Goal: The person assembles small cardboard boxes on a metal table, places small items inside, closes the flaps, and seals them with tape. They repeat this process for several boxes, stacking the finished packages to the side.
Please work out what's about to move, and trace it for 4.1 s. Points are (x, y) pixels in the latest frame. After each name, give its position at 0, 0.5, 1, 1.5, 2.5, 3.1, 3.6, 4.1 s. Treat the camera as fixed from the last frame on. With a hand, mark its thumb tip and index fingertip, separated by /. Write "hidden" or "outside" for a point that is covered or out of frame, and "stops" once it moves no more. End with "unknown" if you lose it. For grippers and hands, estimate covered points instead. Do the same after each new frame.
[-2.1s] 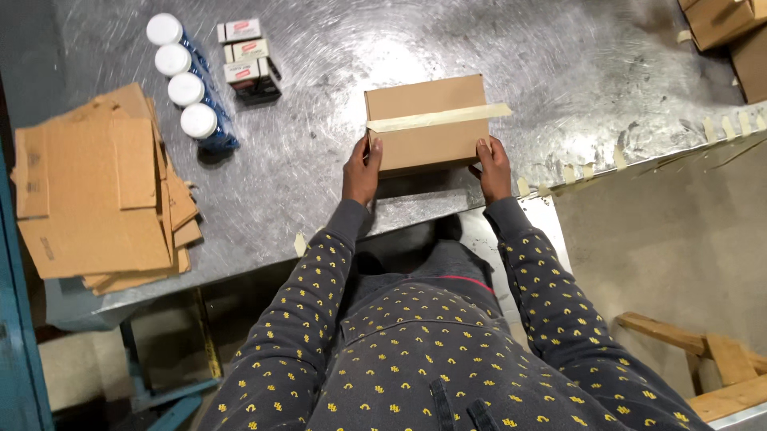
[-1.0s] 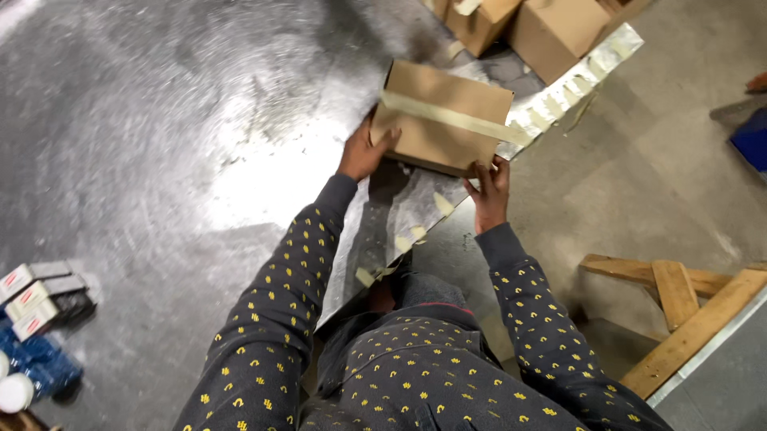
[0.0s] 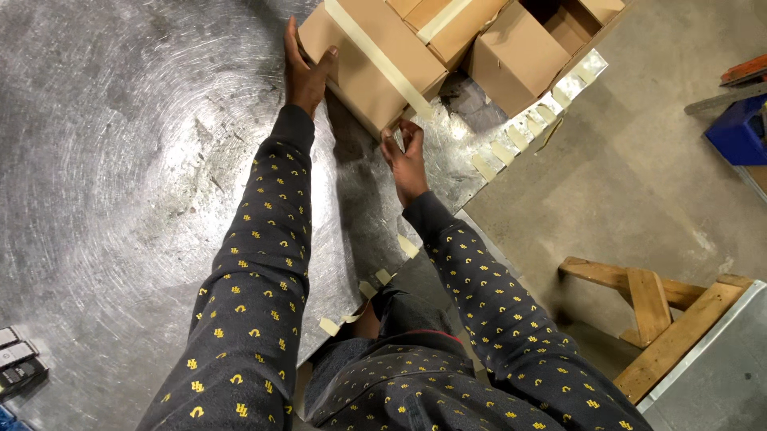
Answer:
left hand: (333, 49)/(292, 14) (330, 73)/(286, 41) (254, 264)/(245, 248) outside outside outside outside outside
right hand: (386, 132)/(398, 124) (391, 136)/(407, 125) (283, 242)/(290, 221) (206, 398)/(205, 376) outside outside outside outside

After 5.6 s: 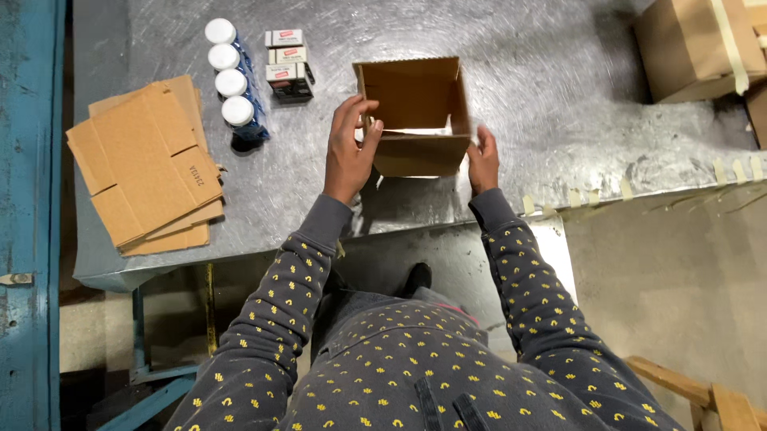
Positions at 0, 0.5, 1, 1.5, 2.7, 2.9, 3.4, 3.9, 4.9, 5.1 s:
small cardboard box: (413, 117) (422, 116) (422, 118) (425, 126) (423, 117) (426, 115) (429, 116) (422, 126) stops
masking tape strip: hidden (339, 242) (339, 242) (339, 242) (340, 251) (340, 252) (385, 179) (411, 119) (423, 116) (426, 115)
left hand: (377, 121)/(376, 103) (410, 127)/(411, 138) (391, 109)/(355, 54) (393, 122)/(400, 111) (391, 120)/(395, 107) (395, 120)/(397, 103) (394, 118)/(398, 108) (408, 109)/(414, 108) (407, 109)/(387, 117) (409, 109)/(391, 117)
right hand: (466, 137)/(482, 122) (468, 129)/(476, 93) (461, 117)/(477, 88) (369, 233)/(366, 241) (343, 256)/(341, 255) (344, 255)/(344, 257) (399, 187)/(409, 192) (421, 114)/(435, 125) (438, 116)/(458, 124) (441, 114)/(464, 116)

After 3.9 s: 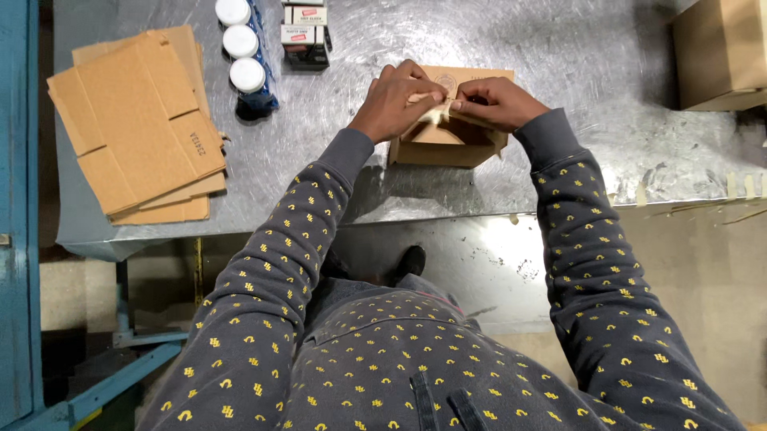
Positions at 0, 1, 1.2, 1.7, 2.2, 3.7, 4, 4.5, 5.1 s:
small cardboard box: (451, 116) (463, 119) (464, 120) (464, 121) (465, 121) (468, 115) (461, 117) (446, 124) (382, 112)
left hand: (441, 97)/(444, 95) (434, 94)/(413, 102) (436, 95)/(417, 102) (425, 93)/(407, 96) (418, 99)/(404, 100) (436, 122)/(433, 98) (427, 121)/(403, 84) (411, 115)/(399, 97) (356, 146)/(348, 109)
right hand: (453, 103)/(465, 117) (467, 105)/(486, 116) (470, 104)/(494, 108) (475, 98)/(498, 107) (484, 100)/(496, 100) (439, 124)/(444, 99) (463, 119)/(493, 93) (483, 117)/(490, 112) (449, 153)/(456, 129)

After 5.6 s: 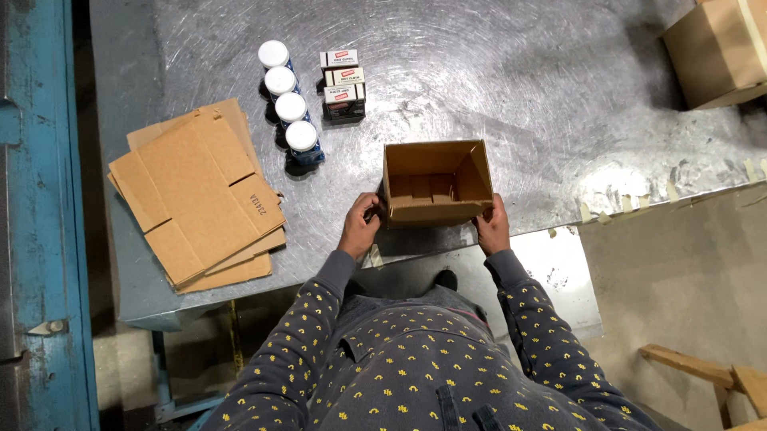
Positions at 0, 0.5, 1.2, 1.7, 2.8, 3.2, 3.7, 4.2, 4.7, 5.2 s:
blue jar with white lid: (304, 144) (304, 142) (414, 166) (424, 194) (423, 201) hidden hidden hidden hidden hidden
masking tape strip: (375, 255) (375, 255) (375, 255) (375, 255) (375, 255) (375, 255) (375, 255) (375, 255) (378, 263) (412, 206)
left hand: (379, 215)/(381, 203) (314, 149)/(292, 124) (428, 179)/(402, 127) (402, 215)/(401, 170) (425, 234)/(415, 182) (399, 196)/(393, 157) (402, 197)/(403, 183) (400, 200)/(402, 183) (401, 198)/(404, 183) (391, 188)/(403, 180)
right hand: (471, 210)/(477, 195) (492, 227)/(496, 215) (415, 198)/(430, 143) (407, 201)/(444, 193) (452, 203)/(453, 188) (457, 192)/(494, 148) (435, 214)/(445, 213) (380, 281)/(392, 267) (383, 274)/(382, 280) (422, 210)/(431, 218)

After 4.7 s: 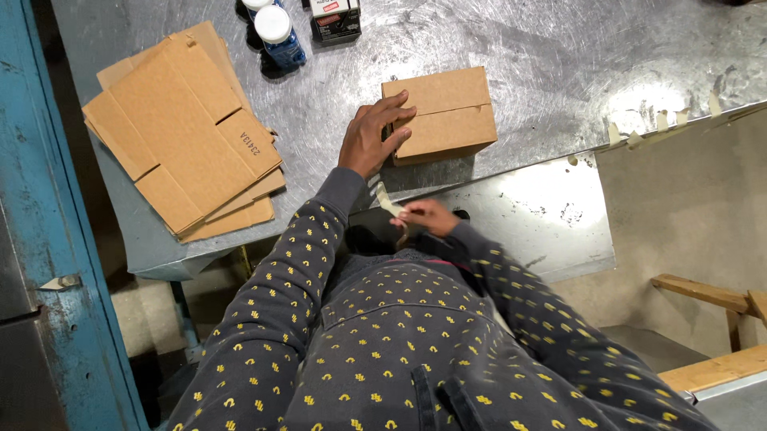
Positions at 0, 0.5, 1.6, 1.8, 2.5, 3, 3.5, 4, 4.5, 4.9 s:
small cardboard box: (440, 114) (436, 113) (435, 117) (434, 116) (431, 118) (434, 113) (433, 116) (464, 116) (636, 111) outside
masking tape strip: (389, 205) (426, 136) (428, 114) (425, 114) (426, 119) stops
left hand: (412, 129)/(415, 111) (401, 119)/(414, 108) (408, 109)/(396, 116) (407, 108)/(395, 115) (430, 133)/(443, 105) (424, 134)/(398, 101) (403, 125)/(376, 103) (458, 113)/(422, 97) (631, 98)/(593, 74) outside/(752, 62)
right hand: (396, 216)/(395, 223) (438, 139)/(448, 148) (458, 106)/(473, 112) (456, 101)/(470, 111) (459, 107)/(465, 104) (459, 125)/(471, 92) (470, 106)/(478, 88) (484, 114)/(495, 102) (668, 120)/(668, 113) outside

